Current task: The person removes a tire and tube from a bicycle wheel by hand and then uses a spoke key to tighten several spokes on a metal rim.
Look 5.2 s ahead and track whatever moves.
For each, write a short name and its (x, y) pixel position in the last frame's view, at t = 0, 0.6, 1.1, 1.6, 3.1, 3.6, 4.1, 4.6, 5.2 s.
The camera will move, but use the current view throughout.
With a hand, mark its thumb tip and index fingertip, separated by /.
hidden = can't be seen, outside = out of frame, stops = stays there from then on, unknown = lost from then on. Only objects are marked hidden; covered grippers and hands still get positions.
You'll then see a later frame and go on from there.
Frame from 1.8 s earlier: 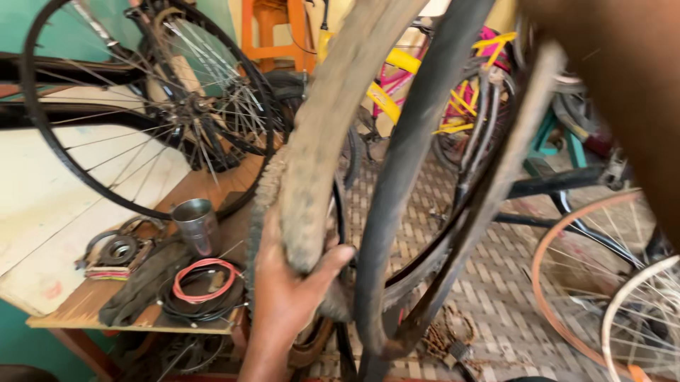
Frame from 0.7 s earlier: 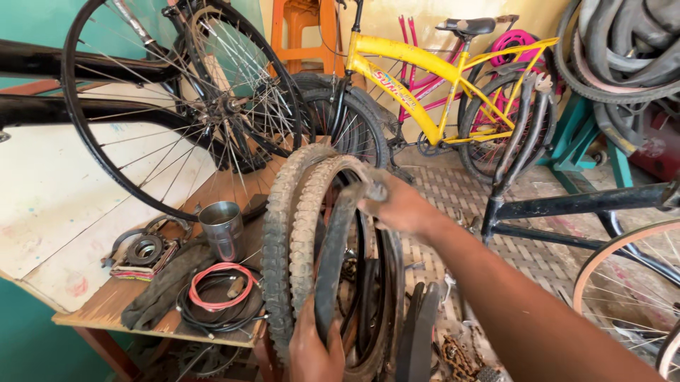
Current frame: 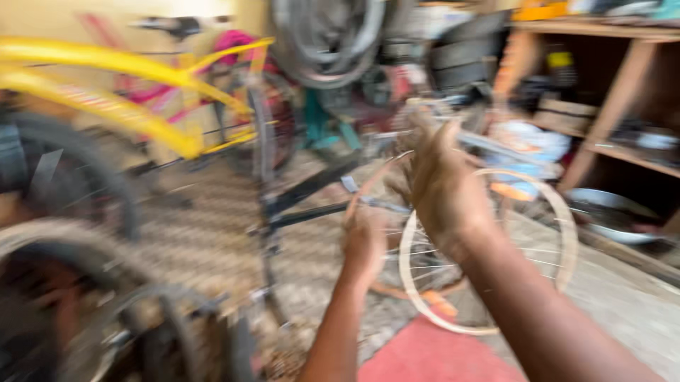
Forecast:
spoked metal wheel rim with orange reflectors: (489, 253) (489, 253) (495, 253) (581, 295) outside (664, 373) (643, 369) outside outside
left hand: (380, 173)/(388, 162) (571, 224)/(541, 215) (553, 180)/(536, 154) outside outside outside outside (635, 367)/(636, 351) (617, 371)/(615, 365)
right hand: (443, 126)/(407, 137) (652, 195)/(610, 192) outside outside outside outside outside outside outside

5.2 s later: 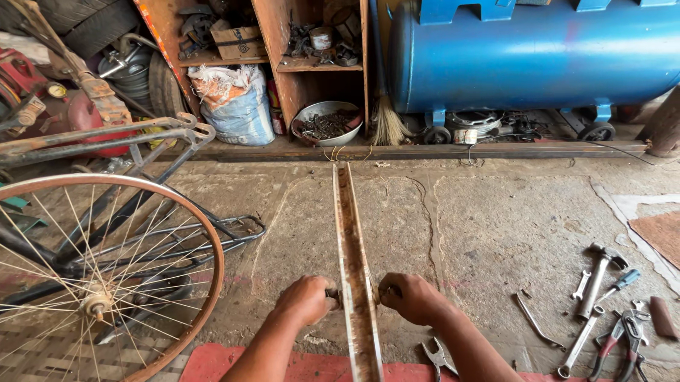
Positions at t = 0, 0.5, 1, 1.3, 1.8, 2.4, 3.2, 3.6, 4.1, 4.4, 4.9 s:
spoked metal wheel rim with orange reflectors: (357, 286) (343, 288) (333, 292) (332, 293) (338, 291) (354, 289) (334, 280) (325, 276) stops
left hand: (329, 305)/(332, 295) (325, 287)/(320, 297) (340, 168)/(310, 174) (338, 183)/(307, 154) (341, 180)/(330, 173) (336, 158)/(328, 139) (358, 169)/(338, 175) (321, 172)/(304, 162) (333, 172)/(318, 165) (330, 170)/(312, 164) (322, 170)/(303, 159)
right hand: (380, 296)/(382, 293) (375, 295)/(378, 294) (365, 277)/(371, 286) (401, 246)/(395, 262) (366, 284)/(367, 286) (404, 243)/(399, 248) (409, 242)/(409, 240) (358, 282)/(361, 276) (388, 258)/(385, 264) (353, 288)/(361, 281) (350, 294)/(353, 289)

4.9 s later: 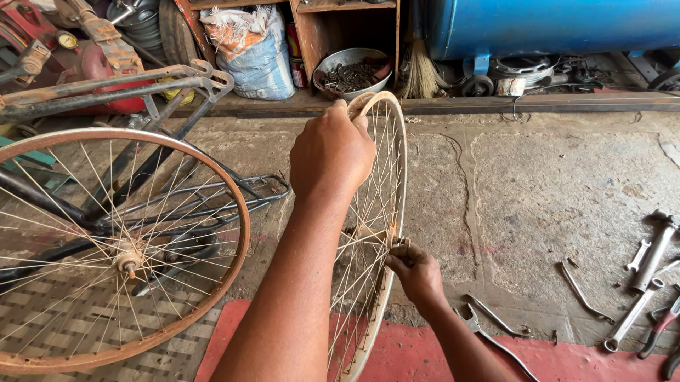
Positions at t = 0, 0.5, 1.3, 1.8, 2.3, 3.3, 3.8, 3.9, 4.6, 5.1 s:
left hand: (364, 112)/(339, 100) (372, 113)/(347, 102) (381, 107)/(357, 96) (384, 104)/(357, 91) (385, 105)/(360, 94) (372, 99)/(346, 91) stops
right hand: (384, 254)/(386, 249) (418, 244)/(415, 245) (394, 233)/(394, 233) (397, 243)/(400, 239) (399, 239)/(400, 240) (412, 231)/(407, 250) (398, 237)/(398, 240) (401, 237)/(400, 243) (395, 237)/(398, 238) (410, 227)/(401, 241)

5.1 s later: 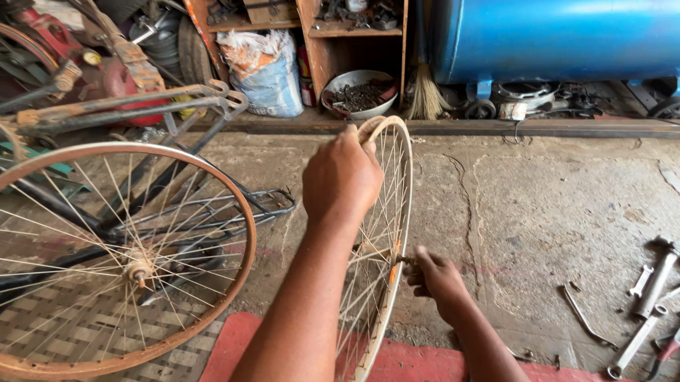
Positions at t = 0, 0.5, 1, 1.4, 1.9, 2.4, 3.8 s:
spoked metal wheel rim with orange reflectors: (369, 253) (370, 259) (381, 256) (381, 257) (379, 258) (381, 257) (384, 269)
left hand: (376, 127)/(352, 118) (364, 160)/(346, 148) (386, 161)/(364, 140) (388, 157)/(364, 137) (389, 146)/(363, 126) (393, 145)/(366, 126) (418, 141)/(383, 111)
right hand: (412, 246)/(403, 259) (417, 255)/(402, 262) (413, 264)/(404, 257) (423, 252)/(405, 260) (413, 257)/(411, 265) (417, 254)/(412, 271) (540, 133)/(523, 128)

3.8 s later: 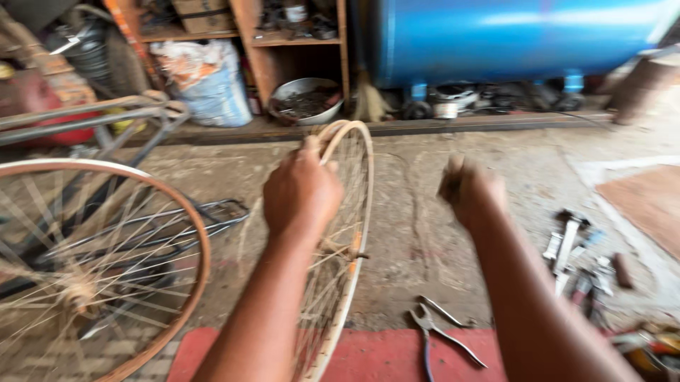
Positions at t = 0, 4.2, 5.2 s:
spoked metal wheel rim with orange reflectors: (331, 250) (380, 208) (179, 182)
wooden toolbox with blue top: hidden outside (364, 260)
left hand: (350, 135)/(319, 111) (400, 132)/(380, 116) (122, 147)/(95, 111)
right hand: (447, 124)/(434, 120) outside (332, 233)/(353, 239)

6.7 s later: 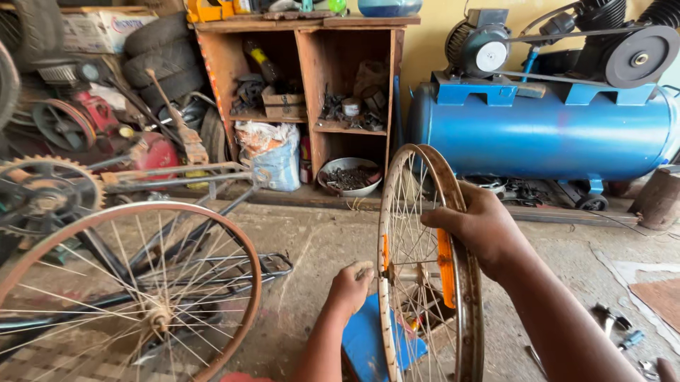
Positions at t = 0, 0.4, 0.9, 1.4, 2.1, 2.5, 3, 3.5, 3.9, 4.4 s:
spoked metal wheel rim with orange reflectors: (427, 274) (428, 274) (416, 275) (443, 276) (400, 271) (385, 274) (400, 271) (396, 271) (381, 273) (366, 270)
left hand: (385, 255)/(384, 249) (387, 252)/(386, 264) (380, 267)/(385, 270) (391, 258)/(387, 267) (372, 267)/(376, 268) (367, 262)/(367, 265) (374, 272)/(375, 268) (371, 270)/(375, 273) (369, 270)/(372, 272) (367, 249)/(376, 263)
right hand: (424, 220)/(433, 194) (427, 207)/(427, 194) (424, 287)/(420, 273) (434, 282)/(431, 266) (414, 272)/(418, 282) (406, 272)/(407, 276) (416, 274)/(411, 274) (410, 275)/(412, 277) (408, 274)/(409, 275) (413, 270)/(415, 264)

